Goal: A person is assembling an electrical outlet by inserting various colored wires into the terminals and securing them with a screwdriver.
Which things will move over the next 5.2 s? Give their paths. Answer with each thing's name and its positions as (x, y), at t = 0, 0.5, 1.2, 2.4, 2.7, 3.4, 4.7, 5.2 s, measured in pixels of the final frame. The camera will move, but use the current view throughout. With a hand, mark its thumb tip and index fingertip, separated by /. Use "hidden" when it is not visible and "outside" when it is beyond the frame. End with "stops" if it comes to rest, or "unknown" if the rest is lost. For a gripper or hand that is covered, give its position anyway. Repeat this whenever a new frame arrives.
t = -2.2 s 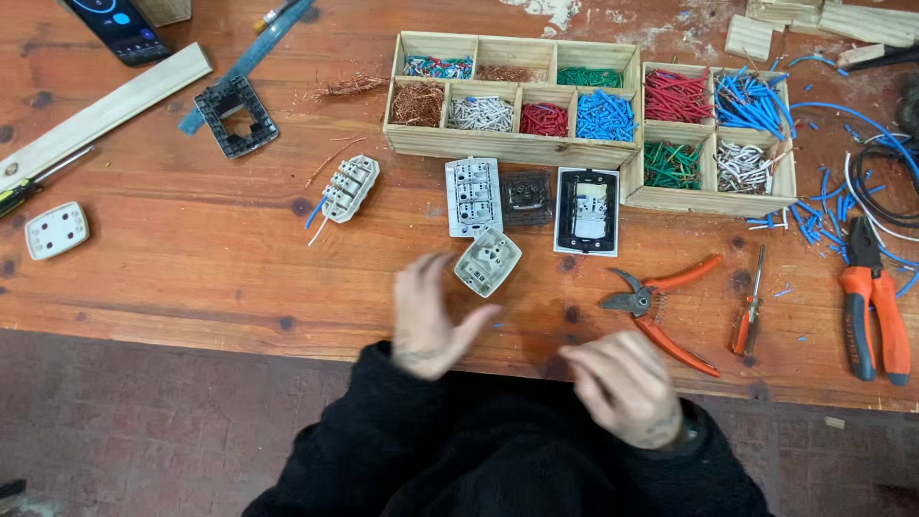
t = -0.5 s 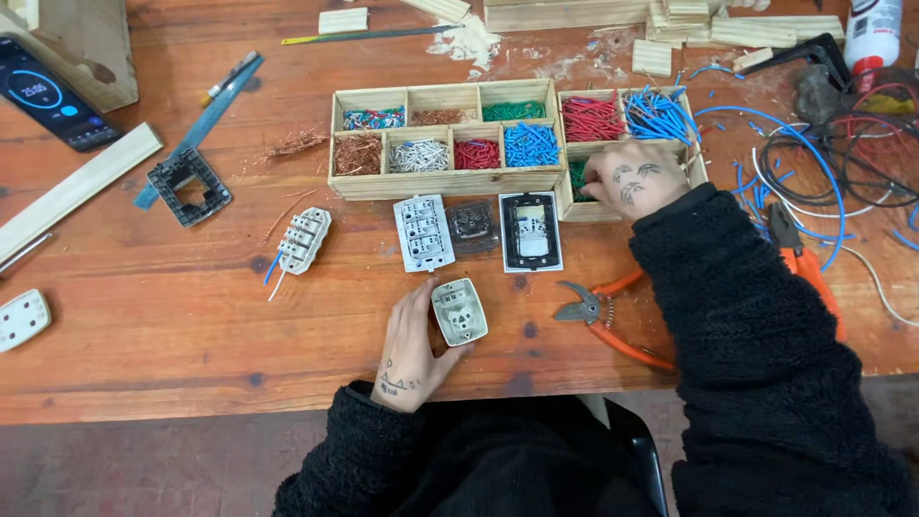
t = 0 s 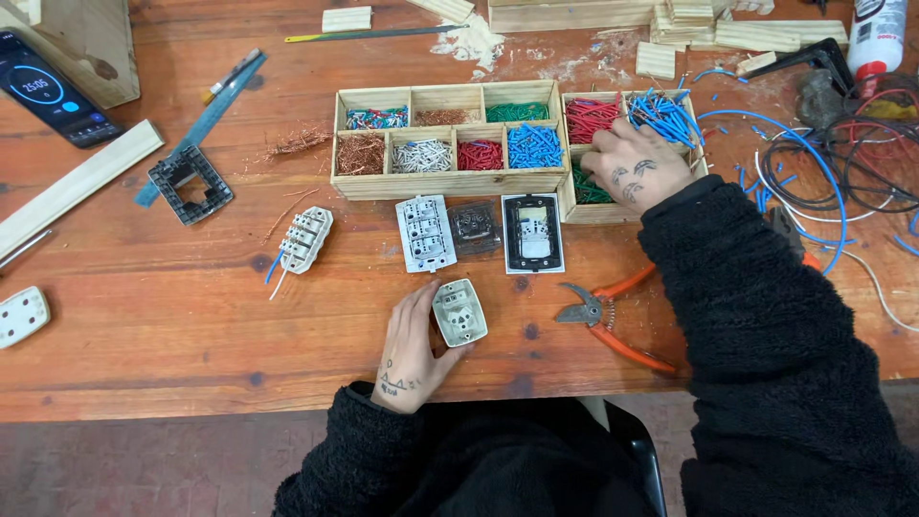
white outlet box: (458, 312) (459, 311) (459, 312) (463, 314) (464, 316) (460, 317) (463, 327) (464, 330)
short green wire: hidden hidden hidden hidden (609, 153) (498, 302) (452, 321) (455, 319)
left hand: (472, 345)/(435, 283) (473, 345)/(436, 282) (472, 345)/(436, 282) (474, 346)/(439, 284) (475, 348)/(440, 285) (474, 351)/(435, 285) (473, 357)/(447, 295) (473, 358)/(448, 297)
right hand: (591, 179)/(601, 172) (622, 177)/(624, 166) (593, 174)/(607, 171) (630, 155)/(629, 149) (603, 177)/(600, 152) (500, 303)/(488, 296) (461, 319)/(457, 315) (462, 319)/(458, 312)

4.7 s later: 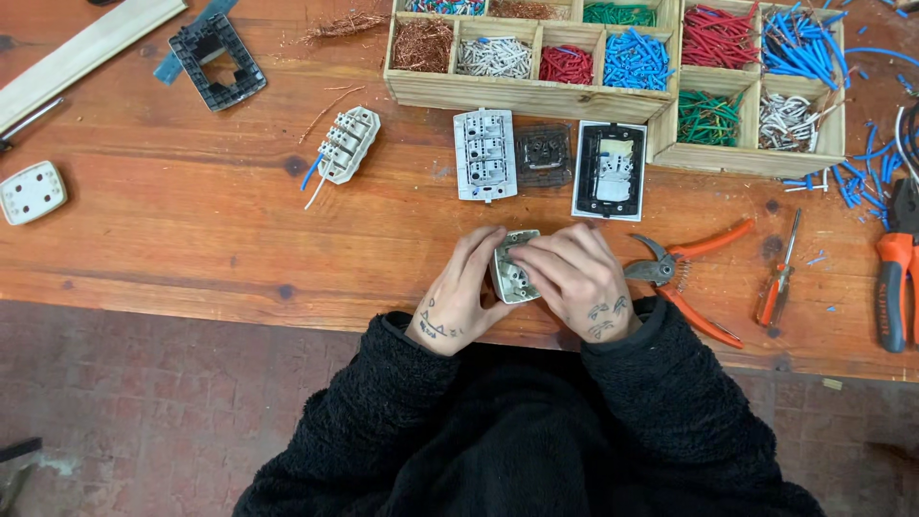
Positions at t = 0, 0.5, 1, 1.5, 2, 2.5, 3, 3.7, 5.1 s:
short green wire: (510, 258) (513, 257) (529, 256) (524, 257) (518, 256) (512, 256) (514, 255) (534, 249) (534, 270)
left hand: (519, 300)/(504, 229) (520, 301)/(505, 230) (523, 302)/(508, 229) (520, 302)/(508, 233) (524, 304)/(510, 233) (524, 301)/(508, 232) (532, 316)/(503, 225) (522, 305)/(499, 227) (521, 283)/(521, 281)
right hand: (521, 258)/(516, 253) (520, 258)/(517, 249) (517, 258)/(518, 250) (519, 261)/(517, 250) (515, 259)/(511, 248) (513, 259)/(510, 250) (514, 260)/(510, 251) (533, 249)/(527, 246) (522, 276)/(522, 272)

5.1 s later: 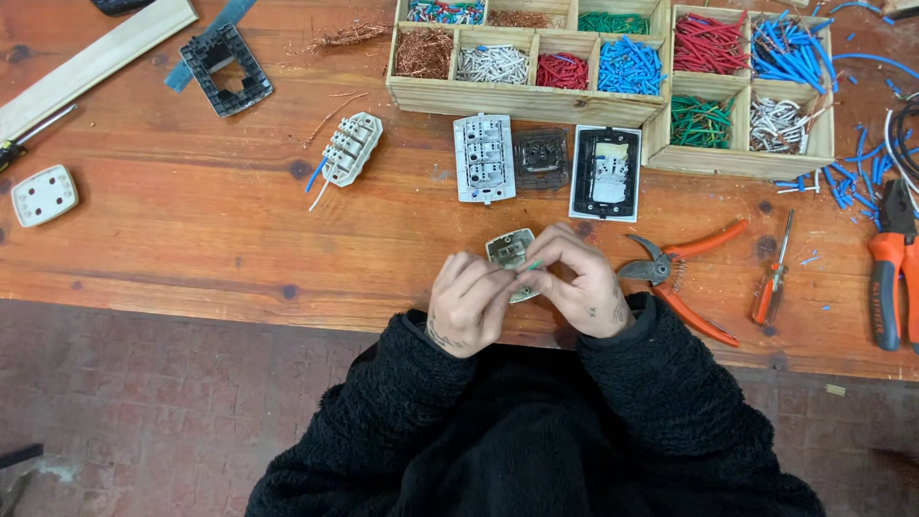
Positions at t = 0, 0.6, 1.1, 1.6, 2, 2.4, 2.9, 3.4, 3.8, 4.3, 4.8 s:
short green wire: (531, 267) (531, 264) (535, 262) (551, 243) (556, 239) (546, 239) (542, 251) (518, 250) (529, 256) (534, 256) (515, 256)
left hand: (519, 280)/(519, 278) (515, 275)/(517, 280) (514, 273)/(518, 279) (507, 263)/(510, 267) (440, 247)/(423, 211) (540, 321)/(496, 215) (511, 290)/(495, 229) (527, 286)/(498, 225) (517, 298)/(497, 238) stops
right hand: (520, 272)/(520, 269) (524, 268)/(514, 268) (526, 266)/(514, 265) (545, 248)/(531, 247) (557, 242)/(539, 240) (538, 243)/(534, 234) (534, 250)/(526, 244) (526, 253)/(520, 248) stops

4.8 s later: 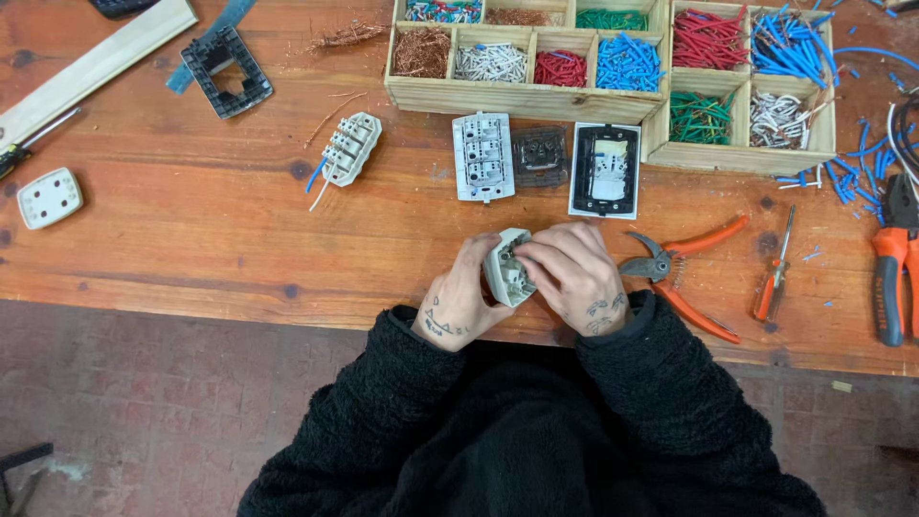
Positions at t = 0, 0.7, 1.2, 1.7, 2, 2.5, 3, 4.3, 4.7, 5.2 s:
short red wire: hidden hidden hidden hidden hidden hidden outside hidden (662, 140) (578, 222)
left hand: (514, 300)/(498, 238) (518, 303)/(481, 219) (524, 300)/(490, 229) (530, 304)/(501, 228) (529, 303)/(502, 226) (530, 304)/(503, 227) (529, 304)/(502, 226) (530, 301)/(503, 225) (534, 305)/(497, 225) (530, 304)/(488, 226)
right hand: (521, 255)/(520, 251) (594, 247)/(594, 225) (772, 12)/outside (725, 38)/(729, 25) (741, 10)/outside (745, 26)/(746, 14) (743, 2)/outside (709, 0)/(715, 0) (671, 141)/(669, 123) (577, 224)/(572, 214)

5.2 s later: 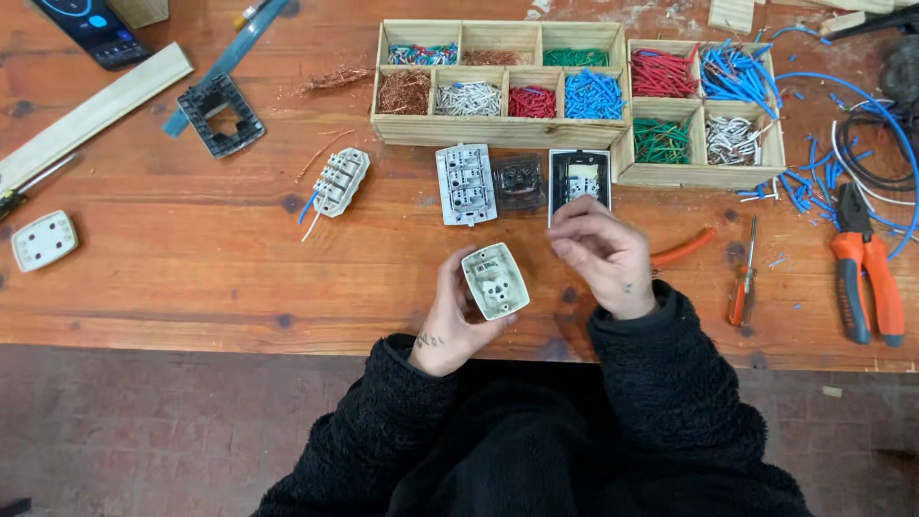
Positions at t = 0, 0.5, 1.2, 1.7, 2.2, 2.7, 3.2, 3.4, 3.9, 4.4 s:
white outlet box: (494, 281) (437, 264) (491, 284) (497, 284) (498, 285) (497, 284) (497, 283) (488, 276) stops
short green wire: (491, 270) (431, 257) (492, 271) (498, 272) (500, 272) (501, 272) (500, 272) (493, 265) stops
short red wire: (554, 238) (502, 310) (533, 256) (553, 253) (556, 256) (552, 259) (543, 262) (539, 261) (494, 272) (493, 272)
left hand: (515, 320)/(472, 247) (476, 295)/(404, 241) (516, 313)/(471, 246) (517, 314)/(479, 245) (520, 317)/(481, 250) (517, 314)/(478, 248) (517, 313)/(477, 248) (508, 301)/(465, 241) (498, 296)/(467, 251) (494, 298)/(470, 249)
right hand: (554, 241)/(548, 231) (507, 308)/(508, 296) (536, 263)/(526, 251) (563, 253)/(551, 244) (562, 256)/(559, 245) (552, 264)/(544, 251) (545, 270)/(538, 260) (526, 263)/(527, 252) (500, 270)/(495, 265) (499, 269)/(494, 265)

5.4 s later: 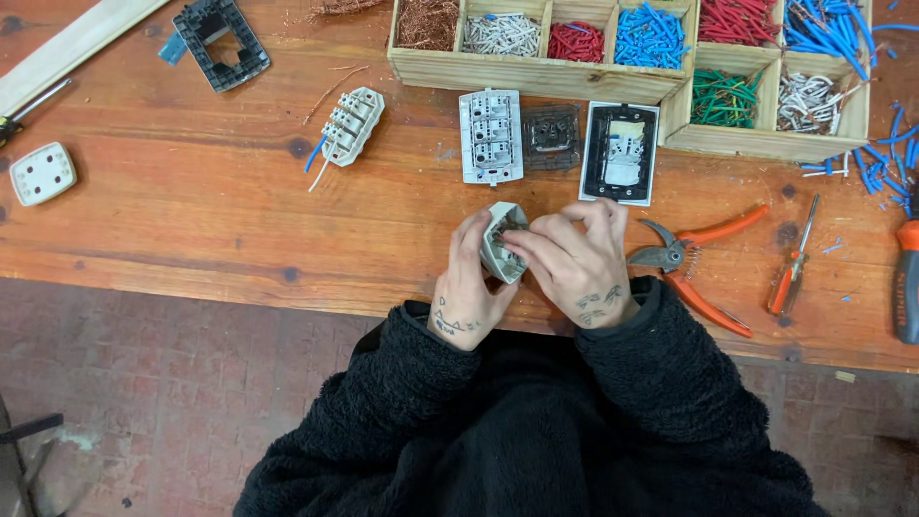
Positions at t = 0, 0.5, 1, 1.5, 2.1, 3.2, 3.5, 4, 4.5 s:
short green wire: hidden hidden hidden hidden hidden (768, 110) (737, 160) (723, 179) (708, 201)
left hand: (516, 271)/(487, 213) (519, 274)/(488, 217) (541, 279)/(495, 215) (518, 287)/(465, 201) (522, 281)/(478, 201) (526, 279)/(487, 210) stops
right hand: (509, 239)/(511, 236) (504, 237)/(506, 237) (539, 243)/(537, 216) (629, 269)/(624, 257) (758, 244)/(752, 235) (779, 114)/(771, 101) (750, 157)/(728, 148) (736, 174)/(717, 166) (722, 190)/(703, 187)

